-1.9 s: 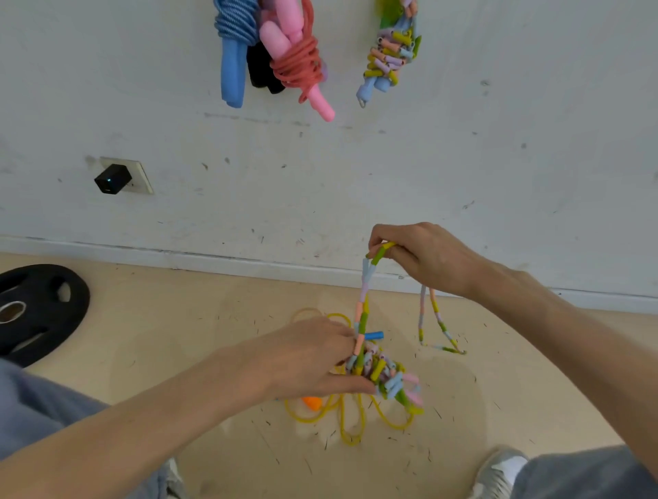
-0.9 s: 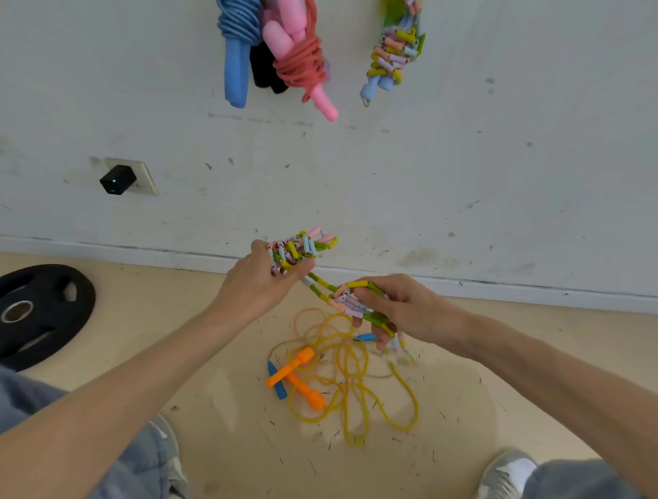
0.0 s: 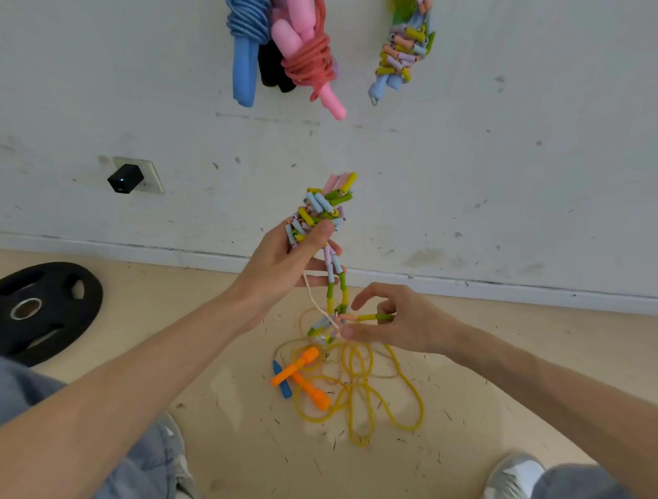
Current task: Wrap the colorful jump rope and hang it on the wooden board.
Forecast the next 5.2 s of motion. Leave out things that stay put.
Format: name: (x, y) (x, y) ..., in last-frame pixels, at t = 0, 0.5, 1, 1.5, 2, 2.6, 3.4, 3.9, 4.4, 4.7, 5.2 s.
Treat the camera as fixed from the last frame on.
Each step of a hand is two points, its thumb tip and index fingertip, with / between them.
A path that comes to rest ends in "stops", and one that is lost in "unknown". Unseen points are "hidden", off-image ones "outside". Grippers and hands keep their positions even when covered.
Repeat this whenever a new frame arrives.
colorful beaded jump rope with pink handles: (318, 216) (320, 210) (303, 205) (247, 197) (338, 214) (296, 217) (369, 356) (292, 263) (355, 354) (362, 314) (314, 293)
left hand: (328, 219)/(340, 213) (330, 213)/(347, 210) (312, 207)/(321, 206) (257, 186)/(269, 186) (348, 220)/(364, 233) (306, 219)/(303, 240) (351, 371)/(350, 343) (300, 284)/(293, 292) (341, 375)/(333, 349) (365, 345)/(377, 344) (320, 309)/(310, 318)
right hand: (344, 326)/(356, 310) (346, 296)/(347, 311) (371, 317)/(391, 323) (414, 309)/(418, 324) (324, 340)/(309, 302) (344, 296)/(352, 310) (354, 295)/(358, 287) (348, 300)/(358, 332) (363, 278)/(365, 283) (364, 307)/(377, 321) (358, 327)/(377, 332)

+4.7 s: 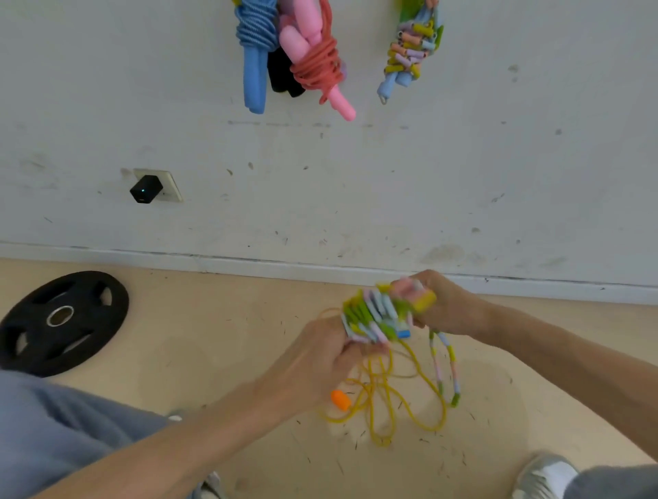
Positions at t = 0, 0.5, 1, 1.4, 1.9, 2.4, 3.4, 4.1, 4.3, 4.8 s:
colorful beaded jump rope with pink handles: (378, 314) (330, 294) (382, 340) (374, 333) (371, 319) (364, 321) (368, 337) (355, 322) stops
left hand: (383, 345)/(395, 343) (336, 310)/(327, 319) (378, 359)/(368, 329) (403, 374)/(374, 288) (401, 315)/(397, 286) (389, 315)/(361, 324) (394, 339)/(377, 340) (380, 317)/(366, 319) (376, 322)/(369, 323) (384, 321)/(371, 312)
right hand: (380, 306)/(395, 321) (375, 327)/(394, 332) (377, 313)/(384, 314) (366, 301)/(372, 314) (377, 285)/(368, 302) (390, 274)/(423, 318) (411, 307)/(399, 310) (409, 288)/(409, 301) (425, 309)/(396, 271) (423, 252)/(409, 253)

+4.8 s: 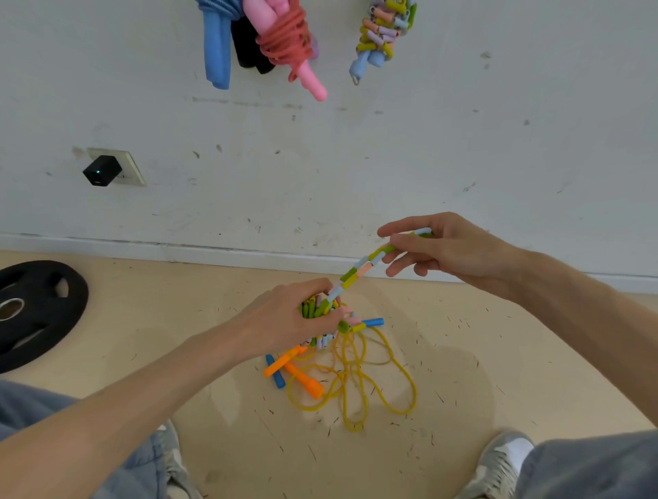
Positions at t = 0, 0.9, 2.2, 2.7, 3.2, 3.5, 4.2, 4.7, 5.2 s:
colorful beaded jump rope with pink handles: (325, 310) (328, 299) (333, 281) stops
left hand: (353, 308)/(341, 300) (350, 291)/(343, 288) (351, 279)/(343, 276) (347, 265)/(337, 267) (351, 302)/(331, 269) (356, 292)/(330, 275) (351, 269)/(338, 275) (350, 276)/(335, 275) (348, 273)/(335, 271)
right hand: (394, 238)/(380, 239) (373, 330)/(368, 344) (358, 274)/(361, 274) (352, 277)/(363, 276) (353, 265)/(357, 275) (366, 268)/(379, 284) (366, 262)/(351, 268) (363, 263)/(355, 275) (365, 271)/(363, 274)

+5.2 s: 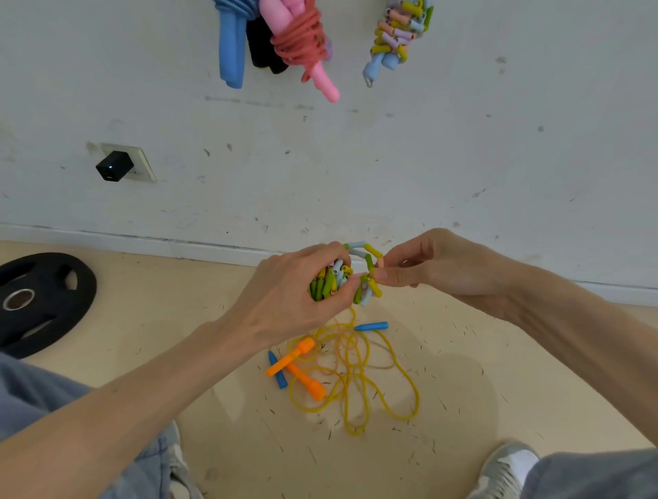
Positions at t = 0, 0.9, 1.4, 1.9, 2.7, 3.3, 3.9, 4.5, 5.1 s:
colorful beaded jump rope with pink handles: (337, 280) (328, 280) (347, 296) (331, 279) (331, 284) (316, 275) (339, 312) (369, 278) (344, 250)
left hand: (356, 276)/(342, 273) (338, 256)/(341, 260) (373, 281)/(369, 265) (356, 267)/(336, 275) (353, 271)/(353, 263) (318, 249)/(315, 275) (344, 260)/(332, 299) (355, 226)/(360, 237) (353, 146)/(363, 169)
right hand: (372, 275)/(370, 277) (365, 249)/(362, 254) (403, 206)/(390, 231) (362, 262)/(366, 274) (371, 240)/(371, 221) (374, 229)/(353, 245) (389, 189)/(373, 217) (385, 179)/(371, 206) (415, 141)/(397, 130)

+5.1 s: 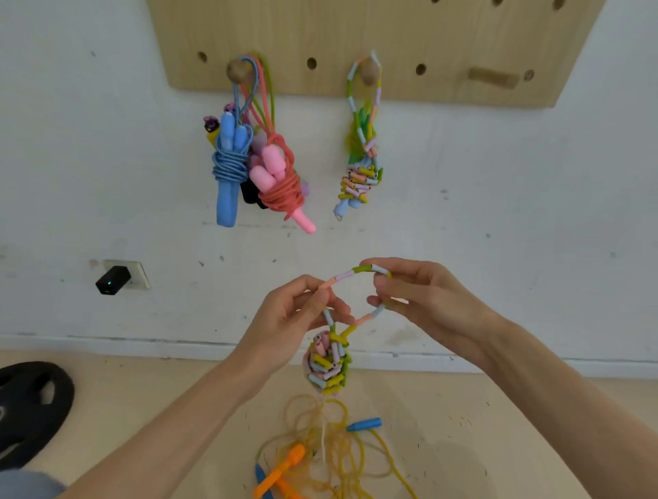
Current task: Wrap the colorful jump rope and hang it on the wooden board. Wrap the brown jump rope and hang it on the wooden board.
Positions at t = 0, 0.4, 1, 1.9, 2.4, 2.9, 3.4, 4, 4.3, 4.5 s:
colorful beaded jump rope with pink handles: (328, 356) (357, 248) (403, 158) (376, 194) stops
brown jump rope with blue handles: (314, 440) (314, 440) (314, 440) (314, 440) (314, 440) (312, 431) (342, 387) (327, 404) (298, 453) (303, 423)
left hand: (326, 289)/(336, 304) (342, 158)/(357, 166) (354, 106)/(353, 115) (321, 191)/(317, 198) (288, 465)/(290, 455) (290, 488)/(298, 476) (362, 401)/(369, 435) (329, 392)/(327, 416) (332, 376)/(325, 395) (326, 374)/(319, 394)
right hand: (376, 283)/(361, 271) (400, 175)/(383, 170) (399, 75)/(392, 67) (409, 158)/(409, 152) (365, 457)/(368, 445) (357, 477)/(351, 467) (359, 333)/(349, 328) (437, 322)/(447, 293) (333, 395)/(322, 390) (371, 331)/(360, 345)

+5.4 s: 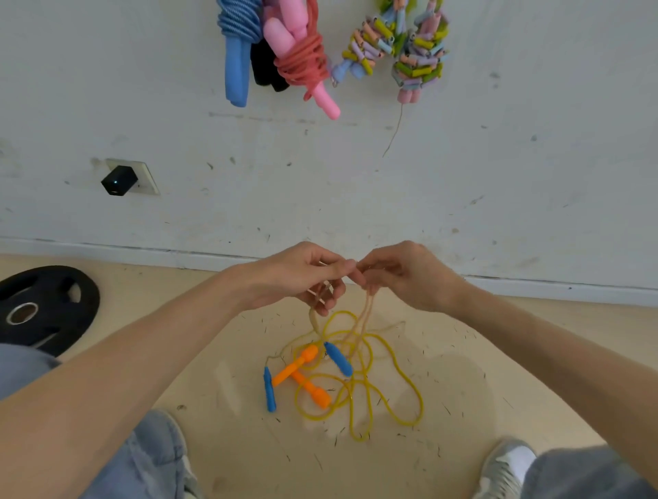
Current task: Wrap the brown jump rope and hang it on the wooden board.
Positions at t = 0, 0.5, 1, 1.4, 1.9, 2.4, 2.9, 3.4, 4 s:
brown jump rope with blue handles: (334, 314) (330, 298) (333, 294) (338, 285) (361, 297) (347, 307) (342, 324) (353, 292) (371, 267)
left hand: (355, 262)/(362, 285) (346, 260)/(360, 265) (342, 227)/(356, 221) (346, 236)/(366, 238) (373, 279)/(384, 298) (373, 269)/(391, 286) (371, 278)/(383, 292) (373, 286)/(372, 309) (381, 283)/(371, 294)
right hand: (371, 274)/(362, 276) (383, 258)/(386, 234) (348, 279)/(344, 284) (380, 208)/(364, 210) (416, 216)/(422, 210) (390, 256)/(378, 247) (407, 274)/(380, 241) (394, 220)/(404, 249) (406, 221)/(412, 244)

